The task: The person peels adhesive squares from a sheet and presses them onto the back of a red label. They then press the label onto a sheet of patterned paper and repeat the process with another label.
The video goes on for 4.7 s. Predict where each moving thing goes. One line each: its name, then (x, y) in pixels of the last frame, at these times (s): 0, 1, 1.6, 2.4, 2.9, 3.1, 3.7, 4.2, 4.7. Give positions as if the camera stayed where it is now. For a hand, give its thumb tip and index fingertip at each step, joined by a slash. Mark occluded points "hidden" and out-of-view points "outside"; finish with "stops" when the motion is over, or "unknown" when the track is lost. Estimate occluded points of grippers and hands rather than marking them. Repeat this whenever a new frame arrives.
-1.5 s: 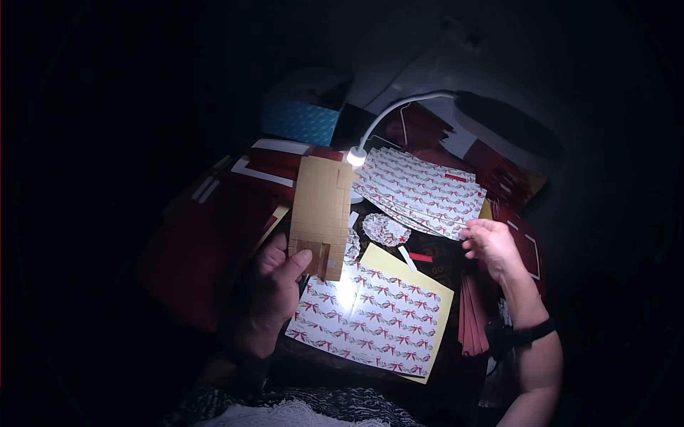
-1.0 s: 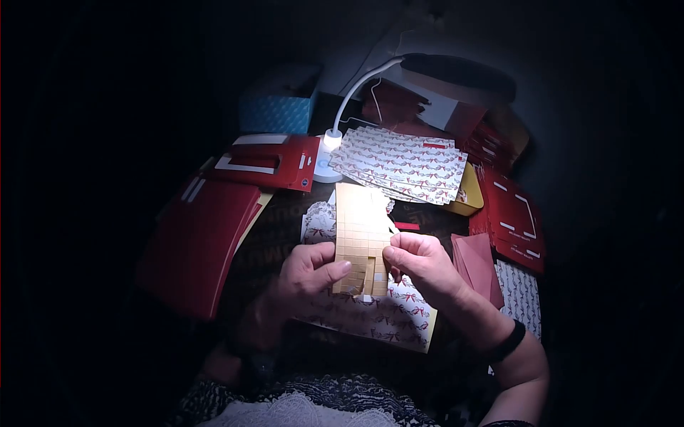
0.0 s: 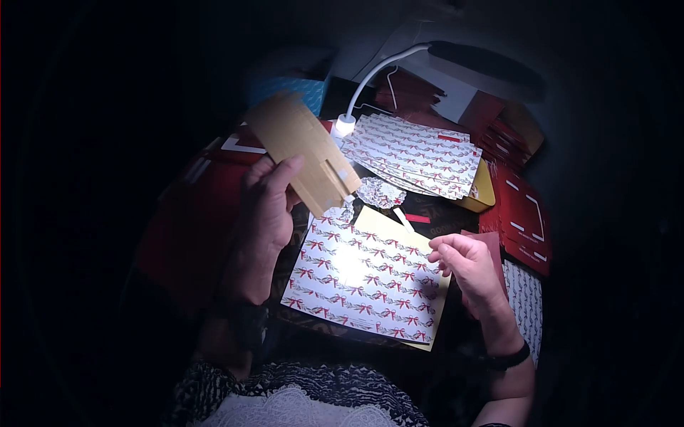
tan sheet of adhesive squares: (303, 154) (342, 170) (347, 176) (355, 193) (339, 186) stops
small tan adhesive square: hidden hidden hidden (388, 247) (440, 249) (438, 266) (426, 262) (426, 262) (420, 263)
left hand: (295, 152)/(302, 146) (342, 178)/(348, 171) (344, 186)/(350, 179) (353, 197)/(363, 192) (336, 186)/(344, 177) unknown
right hand: (440, 246)/(429, 246) (431, 238)/(425, 240) (417, 245)/(421, 241) (396, 256)/(393, 250) (443, 252)/(442, 250) (443, 268)/(440, 268) (432, 258)/(431, 263) (439, 259)/(432, 264) (433, 260)/(425, 265)

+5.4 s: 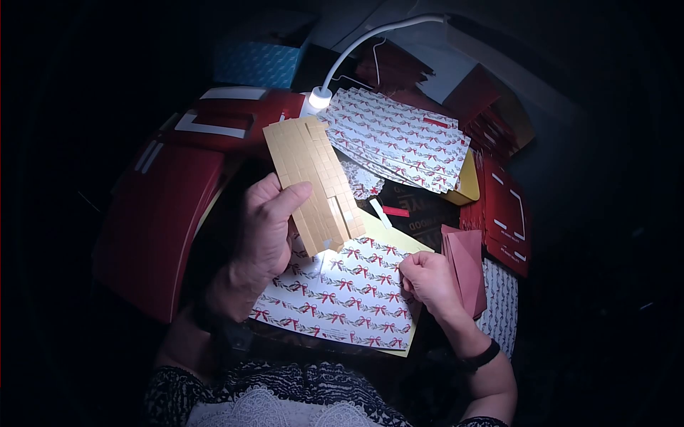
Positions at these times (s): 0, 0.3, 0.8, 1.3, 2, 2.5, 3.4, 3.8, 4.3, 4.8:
tan sheet of adhesive squares: (313, 185) (311, 184) (307, 180) (307, 179) (305, 179) (305, 179) (303, 179) stops
left hand: (305, 185)/(319, 172) (303, 181)/(317, 168) (297, 178)/(311, 165) (297, 179)/(311, 165) (297, 178)/(312, 166) (296, 177)/(310, 164) (294, 179)/(310, 164) (295, 175)/(308, 162) stops
right hand: (402, 263)/(402, 275) (401, 264)/(405, 277) (412, 264)/(414, 270) (403, 265)/(408, 263) (402, 263)/(407, 263) (406, 263)/(408, 264) (404, 264)/(408, 268) (437, 240)/(437, 248) (473, 186)/(471, 188) (467, 186)/(464, 189)

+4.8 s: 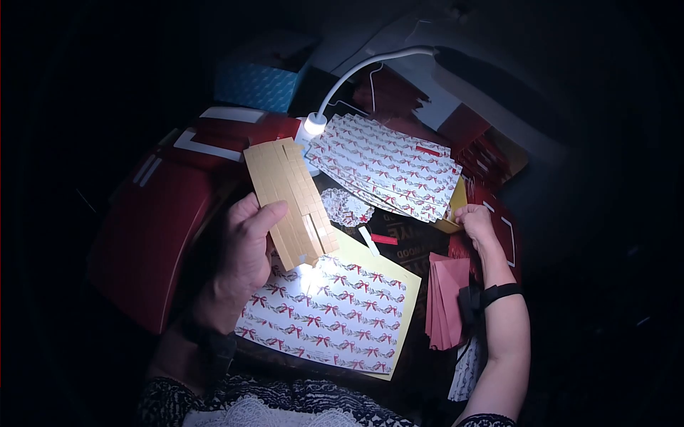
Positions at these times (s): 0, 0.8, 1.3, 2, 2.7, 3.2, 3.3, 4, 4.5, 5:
red label: (384, 239) (383, 239) (384, 241) (397, 287) (385, 322) (387, 320) (387, 322) (389, 322) (389, 295) (388, 292)
right hand: (457, 215)/(454, 217) (392, 245)/(394, 233) (390, 245)/(396, 240) (407, 283)/(404, 283) (394, 327)/(399, 318) (397, 325)/(399, 319) (399, 325)/(401, 319) (399, 325)/(401, 322) (405, 296)/(403, 292) (401, 292)/(402, 289)

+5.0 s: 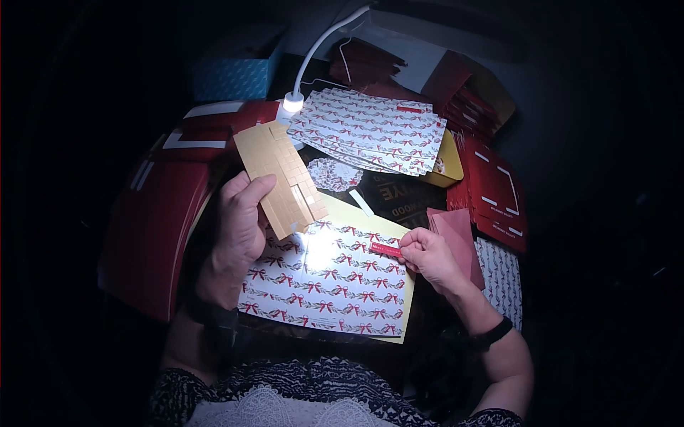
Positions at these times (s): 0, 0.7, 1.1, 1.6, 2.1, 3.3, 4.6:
tan sheet of adhesive squares: (280, 179) (280, 179) (279, 181) (279, 179) (278, 178) (276, 177) (258, 171)
left hand: (269, 177)/(281, 160) (269, 175)/(281, 160) (269, 178)/(280, 163) (269, 175)/(280, 160) (269, 175)/(280, 160) (264, 175)/(278, 160) (246, 168)/(258, 153)
right hand: (400, 249)/(400, 246) (399, 252)/(401, 248) (400, 255)/(402, 252) (402, 250)/(403, 249) (399, 249)/(403, 247) (383, 272)/(377, 249) (412, 266)/(410, 250)

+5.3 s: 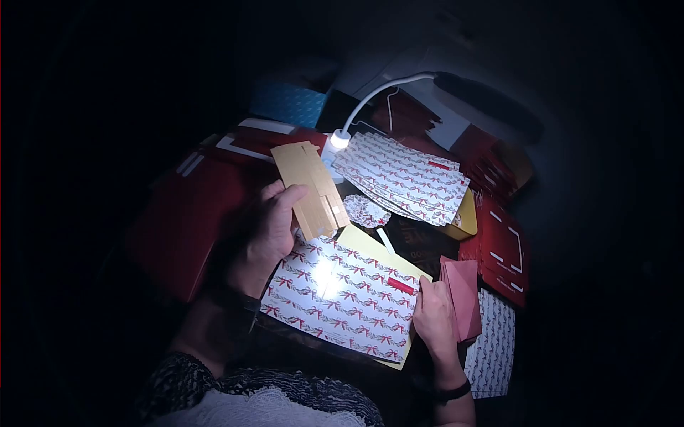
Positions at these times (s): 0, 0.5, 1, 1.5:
tan sheet of adhesive squares: (310, 190) (312, 191) (314, 193) (295, 177)
red label: (401, 286) (410, 286) (418, 290) (507, 221)
bow-patterned paper sheet: (342, 299) (348, 298) (355, 300) (443, 219)
left hand: (304, 187)/(314, 177) (305, 186)/(317, 177) (309, 189)/(319, 181) (280, 171)/(294, 168)
right hand: (422, 293)/(423, 280) (434, 282)/(433, 281) (441, 291)/(433, 294) (522, 230)/(513, 235)

